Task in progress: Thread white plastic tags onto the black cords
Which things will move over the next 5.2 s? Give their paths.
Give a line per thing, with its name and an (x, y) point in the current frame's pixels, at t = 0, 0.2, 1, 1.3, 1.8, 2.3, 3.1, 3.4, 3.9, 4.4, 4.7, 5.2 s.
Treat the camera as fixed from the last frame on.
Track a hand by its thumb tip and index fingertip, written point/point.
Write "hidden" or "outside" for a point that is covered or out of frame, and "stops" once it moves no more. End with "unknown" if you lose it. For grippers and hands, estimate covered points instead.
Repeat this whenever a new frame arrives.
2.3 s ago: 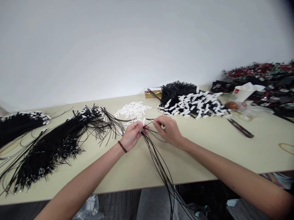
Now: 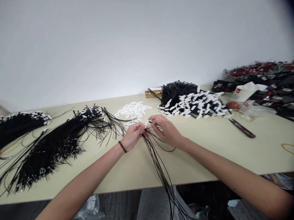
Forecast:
left hand: (146, 125)/(147, 129) (144, 123)/(144, 126) (143, 122)/(144, 125) (143, 122)/(143, 124) (140, 120)/(140, 123) (141, 120)/(141, 123) (142, 121)/(142, 125) (144, 123)/(143, 126) (147, 126)/(147, 129) (148, 126)/(147, 130) (146, 125)/(146, 128) (144, 123)/(143, 126)
right hand: (153, 125)/(153, 127) (150, 130)/(147, 125) (149, 133)/(145, 135) (151, 130)/(145, 132) (182, 95)/(179, 98) (157, 120)/(157, 123) (157, 121)/(156, 123) (155, 123)/(157, 125) (155, 126)/(154, 128) (153, 128)/(151, 130) (153, 126)/(150, 126) (152, 127)/(146, 129)

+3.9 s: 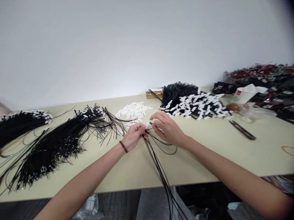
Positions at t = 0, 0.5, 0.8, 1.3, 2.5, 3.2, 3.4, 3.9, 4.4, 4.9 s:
left hand: (148, 126)/(147, 130) (149, 126)/(148, 130) (147, 125)/(146, 128) (144, 123)/(144, 127) (142, 121)/(142, 125) (142, 121)/(143, 124) (142, 121)/(143, 124) (142, 121)/(143, 125) (144, 122)/(144, 126) (144, 123)/(145, 127)
right hand: (155, 126)/(154, 129) (154, 128)/(151, 130) (153, 127)/(151, 127) (153, 127)/(147, 129) (156, 121)/(162, 127) (156, 123)/(160, 129) (155, 123)/(159, 130) (156, 122)/(161, 129) (158, 122)/(161, 128) (155, 124)/(156, 127)

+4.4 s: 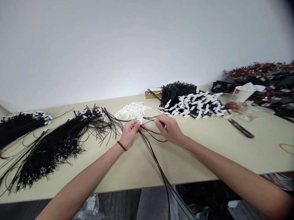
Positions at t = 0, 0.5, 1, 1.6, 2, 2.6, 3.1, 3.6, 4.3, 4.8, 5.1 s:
right hand: (156, 121)/(159, 127) (153, 124)/(154, 126) (154, 125)/(155, 128) (154, 126)/(156, 130) (154, 126)/(155, 129) (153, 126)/(155, 129) (154, 128)/(156, 132) (154, 127)/(156, 132) (147, 135)/(143, 135) stops

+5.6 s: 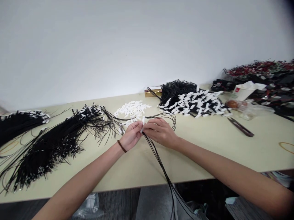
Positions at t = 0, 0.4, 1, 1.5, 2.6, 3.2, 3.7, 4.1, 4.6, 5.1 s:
left hand: (145, 124)/(144, 126) (144, 123)/(143, 126) (142, 120)/(143, 123) (140, 119)/(140, 123) (140, 119)/(140, 123) (140, 119)/(141, 123) (145, 124)/(144, 127) stops
right hand: (147, 132)/(144, 132) (147, 131)/(144, 133) (158, 115)/(154, 119) (182, 95)/(179, 94) (154, 123)/(153, 126) (154, 123)/(154, 126) (152, 126)/(151, 130) (151, 126)/(148, 126) (146, 134)/(144, 135) (147, 136)/(143, 136)

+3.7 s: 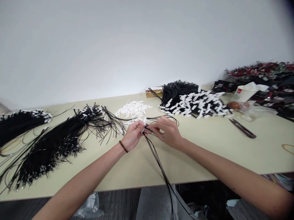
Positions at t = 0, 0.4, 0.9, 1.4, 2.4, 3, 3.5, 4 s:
left hand: (146, 124)/(145, 127) (146, 123)/(146, 126) (146, 123)/(146, 126) (146, 123)/(146, 126) (142, 120)/(142, 123) stops
right hand: (153, 126)/(152, 130) (152, 126)/(149, 126) (147, 134)/(145, 135) (148, 136)/(144, 136) (176, 101)/(174, 101) (156, 122)/(158, 126) stops

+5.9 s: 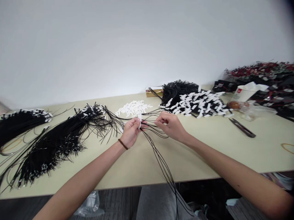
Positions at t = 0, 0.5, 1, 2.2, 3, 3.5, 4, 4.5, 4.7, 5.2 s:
left hand: (143, 119)/(142, 122) (146, 122)/(145, 125) (147, 124)/(146, 127) (145, 122)/(145, 123) (144, 121)/(144, 124) (142, 118)/(142, 121) (142, 119)/(141, 122) (142, 119)/(142, 122) (142, 119)/(142, 122) (143, 119)/(144, 123)
right hand: (156, 121)/(158, 126) (153, 124)/(153, 127) (153, 126)/(152, 129) (149, 133)/(146, 134) (149, 131)/(146, 133) (159, 120)/(154, 120) (195, 90)/(192, 93) (160, 117)/(158, 119) (157, 121)/(155, 124) (157, 123)/(156, 127)

